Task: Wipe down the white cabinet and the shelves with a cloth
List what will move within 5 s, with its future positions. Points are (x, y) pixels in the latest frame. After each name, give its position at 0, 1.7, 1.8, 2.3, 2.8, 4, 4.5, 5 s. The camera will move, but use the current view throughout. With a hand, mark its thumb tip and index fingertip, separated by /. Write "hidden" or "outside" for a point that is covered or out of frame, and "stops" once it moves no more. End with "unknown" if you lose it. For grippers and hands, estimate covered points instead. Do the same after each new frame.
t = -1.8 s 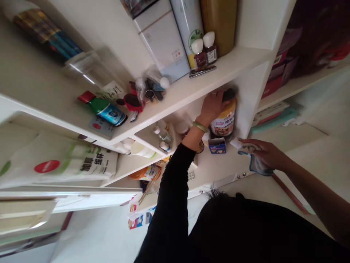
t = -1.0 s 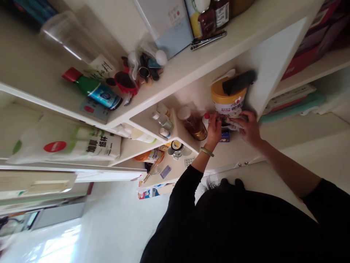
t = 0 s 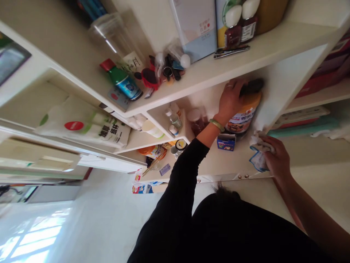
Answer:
white cloth with blue trim: (259, 152) hidden (200, 121) (220, 133) (209, 136) (225, 134) (198, 133) (207, 129)
clear jar with pale pink lid: (198, 122) (194, 124) (193, 124) (198, 124) (197, 123) (204, 139) (207, 145) (208, 146)
left hand: (240, 89)/(246, 85) (207, 133)/(194, 125) (206, 133)/(195, 125) (205, 139)/(193, 128) (206, 139)/(196, 131) (210, 143)/(194, 136) (214, 150)/(203, 142) (214, 151)/(203, 141)

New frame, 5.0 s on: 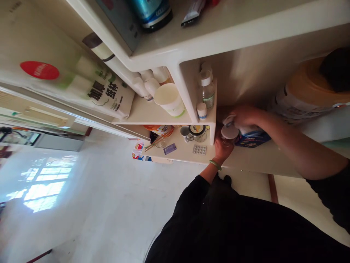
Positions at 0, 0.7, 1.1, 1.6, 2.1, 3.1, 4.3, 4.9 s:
white cloth with blue trim: (238, 116) (285, 114) (256, 163) (245, 152) (243, 151) hidden (216, 150) (205, 161)
small open blue box: (254, 139) (254, 139) (254, 139) (250, 132) (243, 130) hidden (244, 128) (244, 128)
clear jar with pale pink lid: (229, 136) (231, 133) (229, 104) (228, 103) (227, 104) (229, 108) stops
silver blister pack of pills: (200, 149) (200, 149) (200, 149) (200, 149) (200, 149) (200, 149) (203, 152) (190, 154)
left hand: (233, 142)/(222, 128) (239, 141)/(221, 125) (237, 110)/(216, 96) (234, 110)/(215, 96) (233, 113)/(216, 96) (234, 125)/(233, 117) (205, 155)/(199, 146) (194, 158)/(188, 149)

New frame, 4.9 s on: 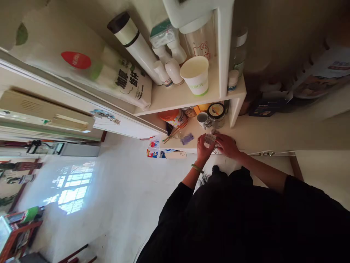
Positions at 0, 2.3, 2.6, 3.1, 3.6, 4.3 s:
white cloth with blue trim: (223, 146) (215, 139) stops
silver blister pack of pills: (210, 139) (194, 118) (203, 140) (236, 145) (285, 131) (309, 125)
white and yellow-green medicine box: hidden (202, 122) (207, 148) (245, 144) (296, 119) (296, 119)
left hand: (213, 143)/(206, 134) (192, 117)/(192, 120) (207, 140)/(203, 140) (246, 151)/(236, 140) (271, 146)/(267, 131) (264, 135)/(265, 126)
right hand: (218, 146)/(211, 140) (214, 142)/(212, 136) (218, 138)/(220, 129) (247, 145)/(253, 137) (281, 131)/(276, 135) (295, 129)/(296, 132)

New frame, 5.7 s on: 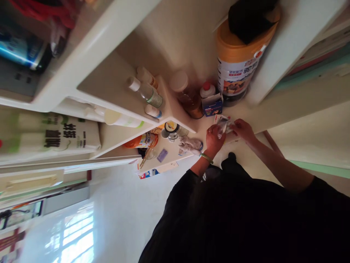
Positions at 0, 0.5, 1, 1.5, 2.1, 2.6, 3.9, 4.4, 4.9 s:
silver blister pack of pills: (229, 127) (225, 133) (214, 130) (215, 126) (225, 130) (236, 128) hidden hidden hidden
white and yellow-green medicine box: (221, 122) (221, 122) (221, 122) (225, 126) (233, 131) (249, 132) (310, 53) (307, 57) (310, 59)
left hand: (222, 134)/(221, 127) (225, 138)/(221, 128) (214, 134)/(210, 130) (221, 129)/(212, 123) (230, 132)/(225, 133) (243, 132)/(234, 129) (239, 129)/(231, 125) (234, 130)/(227, 126) (222, 118)/(214, 113)
right hand: (225, 125)/(233, 127) (222, 131)/(229, 134) (225, 129)/(229, 133) (225, 137)/(228, 135) (228, 136)/(232, 137) (239, 133)/(241, 135) (334, 26)/outside (315, 36)/(342, 13) (302, 82)/(313, 73)

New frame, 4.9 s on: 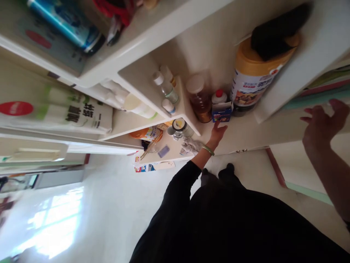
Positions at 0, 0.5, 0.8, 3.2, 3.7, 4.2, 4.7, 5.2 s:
white cloth with blue trim: (190, 146) (190, 148) (207, 144) (187, 154) (185, 148) (193, 144) (201, 144) (198, 138)
small white cup: (172, 132) (172, 132) (172, 132) (172, 132) (172, 132) (172, 132) (170, 133) (163, 140)
left hand: (229, 125)/(221, 120) (187, 149)/(187, 148) (178, 149)/(177, 146) (184, 153)/(178, 144) (187, 154)/(187, 147) (193, 151)/(192, 142) (177, 142)/(175, 141) (167, 143)/(168, 151)
right hand: (312, 104)/(323, 97) (192, 156)/(188, 148) (206, 146)/(202, 141) (210, 152)/(216, 161) (240, 130)/(244, 139) (221, 152)/(221, 149) (190, 154)/(189, 145) (185, 140)/(188, 134)

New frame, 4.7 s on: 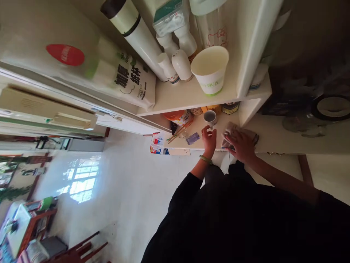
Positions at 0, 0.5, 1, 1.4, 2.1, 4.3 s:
white cloth with blue trim: (240, 137) (234, 129) (229, 130) (225, 130) (225, 129) hidden
small white cup: (210, 118) (203, 125) (198, 128) (195, 131) (191, 133) (230, 118)
left hand: (215, 129)/(211, 128) (203, 129)/(202, 138) (198, 131)/(197, 140) (193, 136)/(195, 145) (189, 138)/(191, 147) (211, 133)/(211, 130)
right hand: (227, 145)/(226, 135) (221, 129)/(224, 122) unknown

